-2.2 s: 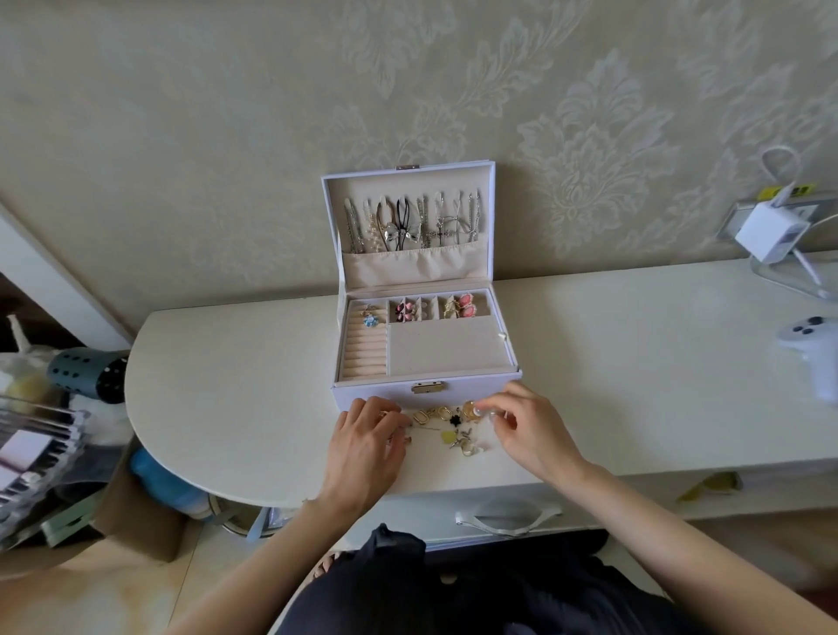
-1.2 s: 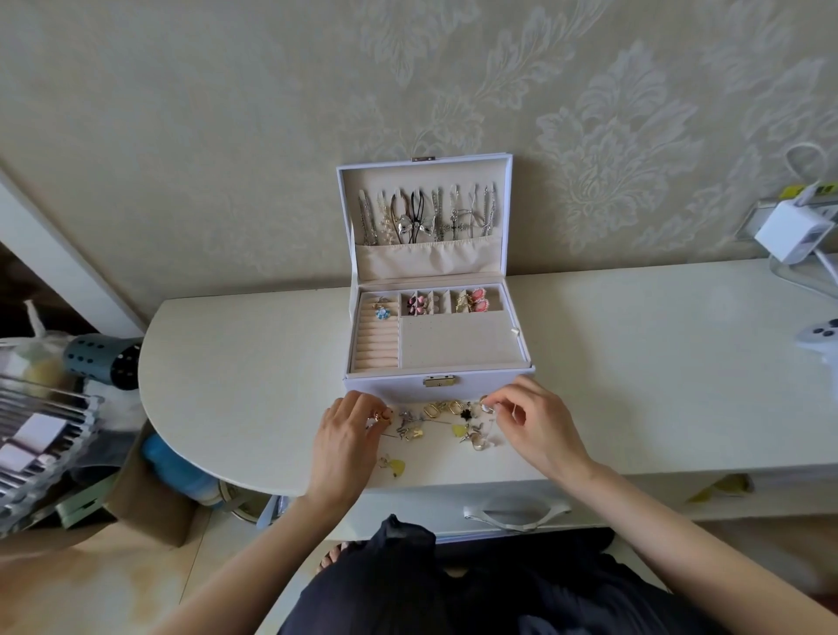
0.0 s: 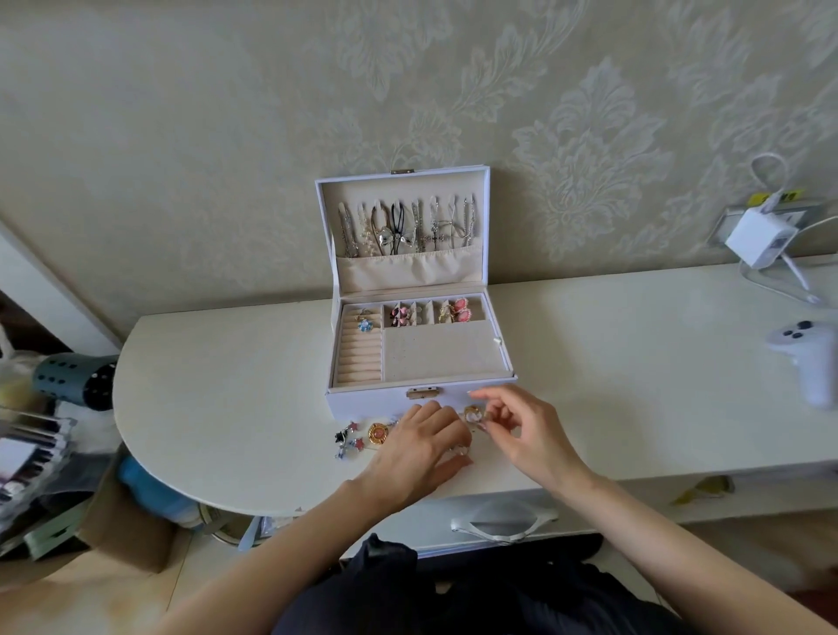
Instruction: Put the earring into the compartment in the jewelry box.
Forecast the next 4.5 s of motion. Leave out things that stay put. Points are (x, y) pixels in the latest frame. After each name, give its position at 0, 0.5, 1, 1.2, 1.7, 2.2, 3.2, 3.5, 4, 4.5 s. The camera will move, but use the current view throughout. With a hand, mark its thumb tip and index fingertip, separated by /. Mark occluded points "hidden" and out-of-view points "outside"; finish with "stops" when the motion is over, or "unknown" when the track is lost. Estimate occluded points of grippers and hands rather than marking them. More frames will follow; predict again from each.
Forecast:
twisted gold earring: hidden (430, 365) (410, 308) (408, 305) (409, 308) (412, 310) (415, 314) (416, 315) (416, 308) hidden
twisted gold earring: (487, 418) (463, 360) (436, 294) (428, 294) (429, 304) (428, 306) (433, 306) (433, 307) (435, 305) (426, 311)
left hand: (472, 451)/(462, 443) (439, 368)/(433, 361) (411, 311)/(409, 303) (411, 310)/(412, 298) (411, 310)/(415, 308) (411, 317)/(419, 310) (413, 321)/(424, 312) (414, 321)/(425, 314) (413, 315)/(419, 305) (416, 306)/(411, 307)
right hand: (490, 422)/(472, 403) (469, 358)/(459, 343) (437, 297)/(430, 282) (432, 302)/(426, 294) (443, 298)/(430, 296) (432, 304)/(424, 297) (441, 301)/(436, 304) (442, 301)/(434, 305) (444, 291)/(440, 305) (431, 313)/(425, 306)

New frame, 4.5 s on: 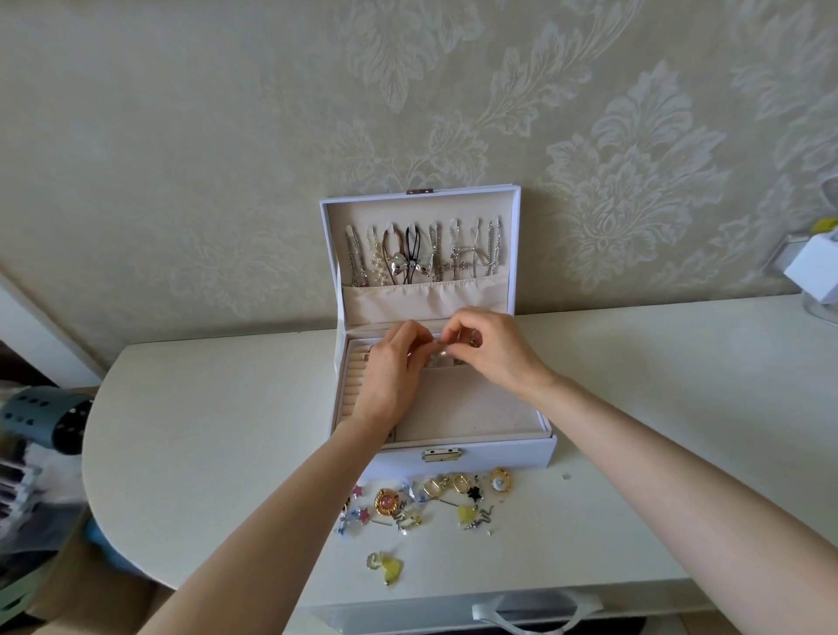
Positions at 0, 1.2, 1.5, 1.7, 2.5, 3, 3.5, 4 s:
beige rectangular compartment cover: (465, 405) (465, 405) (465, 405) (465, 405) (465, 405) (465, 405) (468, 403) (461, 387)
twisted gold earring: (445, 352) (461, 351) stops
left hand: (433, 344)/(426, 344) (440, 349)/(438, 343) (446, 341)/(443, 337) (445, 355)/(444, 348) (439, 357)/(438, 355) (418, 364)/(442, 345) (432, 429)/(438, 430) (421, 512)/(455, 455)
right hand: (449, 352)/(444, 345) (474, 358)/(470, 356) (473, 362)/(475, 358) (474, 363)/(476, 359) (480, 350)/(470, 347) (502, 345)/(489, 346) (531, 382)/(527, 380) (531, 350)/(531, 353)

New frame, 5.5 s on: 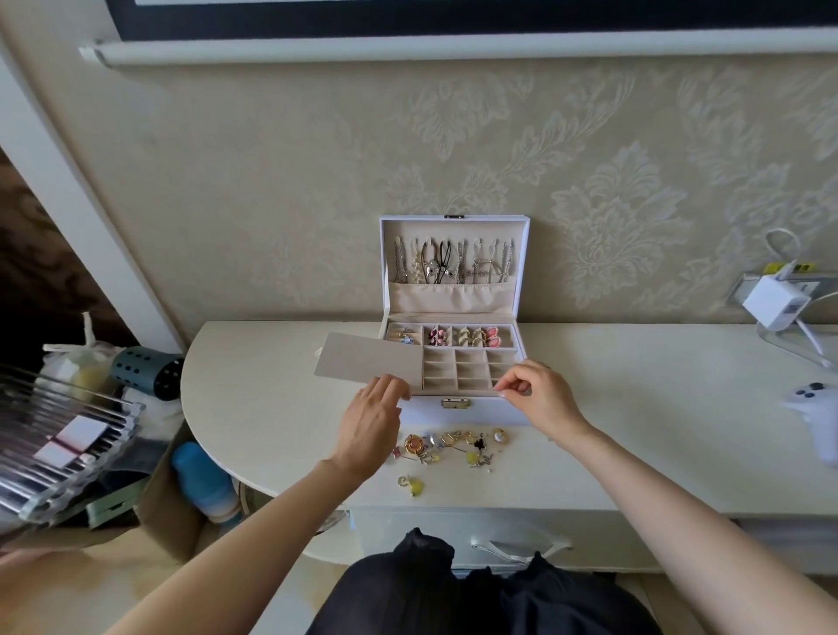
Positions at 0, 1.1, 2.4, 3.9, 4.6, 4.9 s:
yellow drop earring: (473, 457) (473, 457) hidden (521, 383) (509, 385) (503, 386)
left hand: (392, 420)/(404, 401) (404, 444)/(406, 431) (425, 468)/(415, 462) (494, 376)/(499, 371) (472, 392)/(492, 388) (455, 383)/(475, 387)
right hand: (504, 395)/(500, 395) (507, 442)/(494, 435) (470, 454)/(477, 448) (523, 379)/(517, 368) (533, 376)/(520, 379) (510, 377)/(498, 378)

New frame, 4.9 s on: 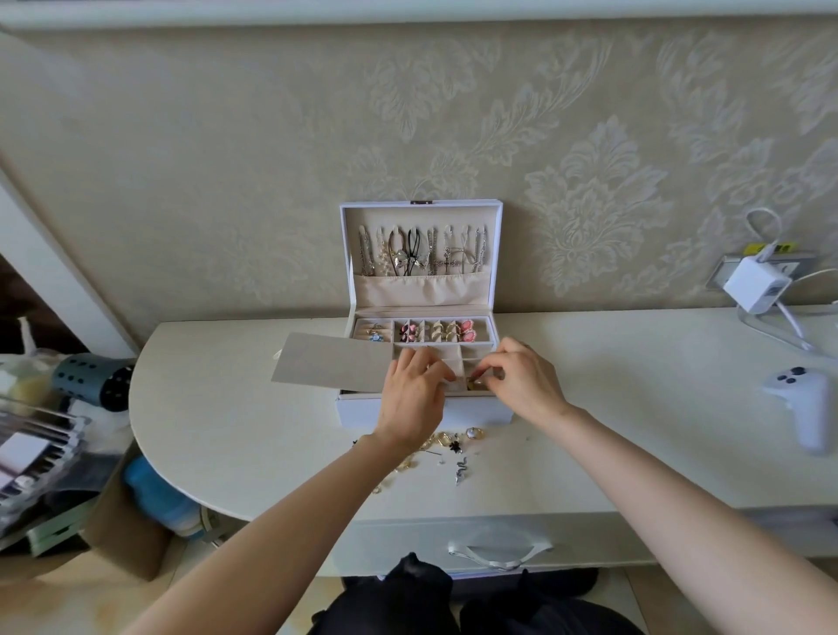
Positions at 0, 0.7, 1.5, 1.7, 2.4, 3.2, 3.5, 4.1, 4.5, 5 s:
small silver dangling earring: (461, 469) (461, 469) (461, 469) (461, 469) (461, 469) (461, 469) (461, 469) (461, 469) (461, 469) (456, 449)
small silver dangling earring: (403, 463) (403, 463) (403, 463) (403, 463) (403, 460) (403, 457) (403, 456) (455, 436) (481, 435) (477, 421)
left hand: (426, 384)/(448, 386) (333, 450)/(341, 438) (362, 449)/(356, 442) (355, 452)/(352, 441) (355, 448)/(361, 441) (326, 444)/(336, 431) (348, 456)/(347, 442) (381, 443)/(391, 431) (450, 463)/(442, 451) (456, 446)/(453, 445)
right hand: (485, 374)/(473, 376) (466, 377)/(462, 377) (397, 460)/(380, 436) (409, 450)/(396, 430) (421, 458)/(401, 459) (396, 438)/(391, 432) (409, 443)/(396, 441) (455, 439)/(455, 438) (484, 438)/(481, 437) (484, 423)/(476, 416)

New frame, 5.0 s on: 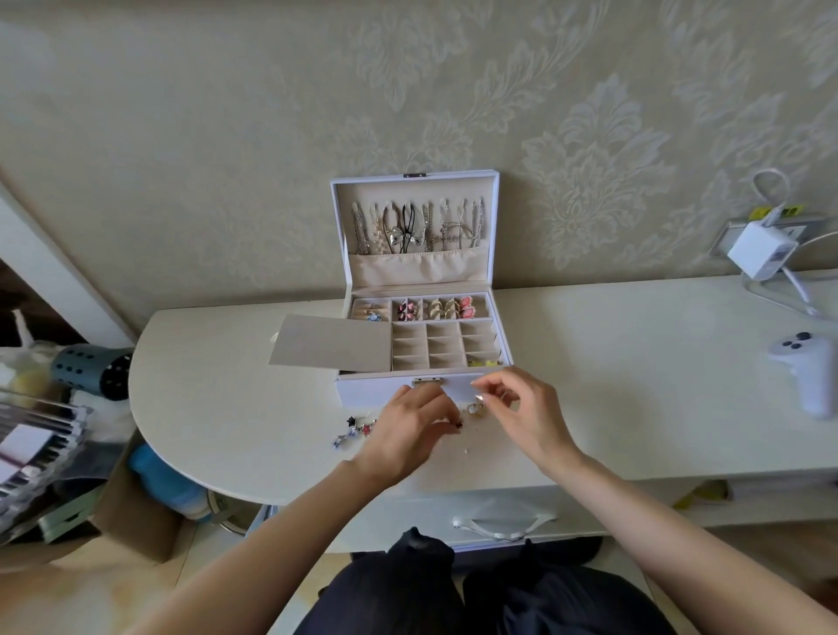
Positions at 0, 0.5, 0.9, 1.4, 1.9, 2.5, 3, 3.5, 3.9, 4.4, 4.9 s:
small silver dangling earring: (457, 426) (413, 342) (410, 319) (406, 326) (402, 333) stops
small silver dangling earring: (478, 397) (430, 350) (420, 326) (416, 341) (412, 342) (407, 344) (406, 339) stops
left hand: (457, 422)/(454, 421) (405, 344)/(410, 340) (398, 329)/(405, 317) (380, 327)/(397, 325) (373, 330)/(384, 333) (371, 337)/(384, 343) (367, 342)/(380, 349) (365, 354)/(381, 354) (374, 369)/(388, 359) (376, 424)/(388, 414) (393, 449)/(384, 424)
right hand: (486, 399)/(477, 392) (434, 350)/(430, 343) (427, 330)/(415, 325) (432, 340)/(431, 345) (417, 341)/(420, 343) (411, 341)/(411, 344) (401, 344)/(395, 343) (403, 316)/(411, 322) (442, 332)/(442, 332) (466, 410)/(467, 398) (470, 418)/(475, 417)

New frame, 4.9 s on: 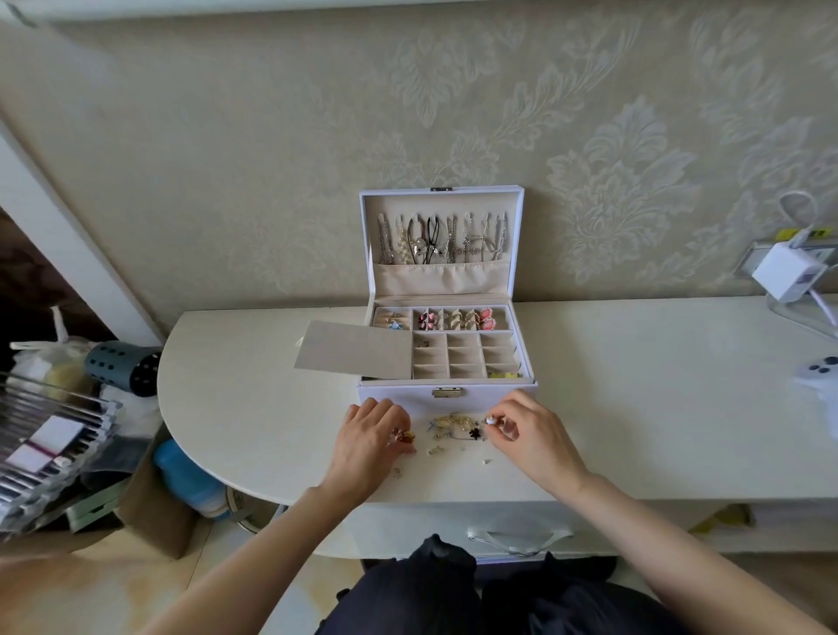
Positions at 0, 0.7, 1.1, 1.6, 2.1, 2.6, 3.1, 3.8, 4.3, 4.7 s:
round gold earring with pink center: (405, 437) (461, 366) (457, 371) stops
round gold earring with pearly back: (492, 420) (484, 357) (474, 369) stops
pink star earring: (390, 431) (390, 431) (390, 431) (390, 431) (390, 431) (393, 426) (409, 431) (474, 333) (470, 338) (467, 342)
pink star earring: hidden hidden hidden (386, 435) (386, 435) (380, 430) (395, 404) (452, 335) (455, 338) (458, 341)
left hand: (410, 457)/(403, 431) (447, 364)/(459, 360) (450, 357)/(457, 353) (440, 354)/(444, 351) (387, 416)/(378, 413) (386, 429)/(378, 433) (390, 400)/(384, 405) (453, 327)/(444, 325) (448, 329)/(454, 321) (446, 345)/(441, 336)
right hand: (488, 429)/(493, 428) (495, 353)/(478, 341) (479, 371)/(471, 353) (481, 361)/(471, 360) (407, 413)/(399, 408) (401, 414)/(396, 413) (407, 419)/(405, 409) (478, 325)/(478, 329) (483, 332)/(480, 335) (474, 347)/(472, 345)

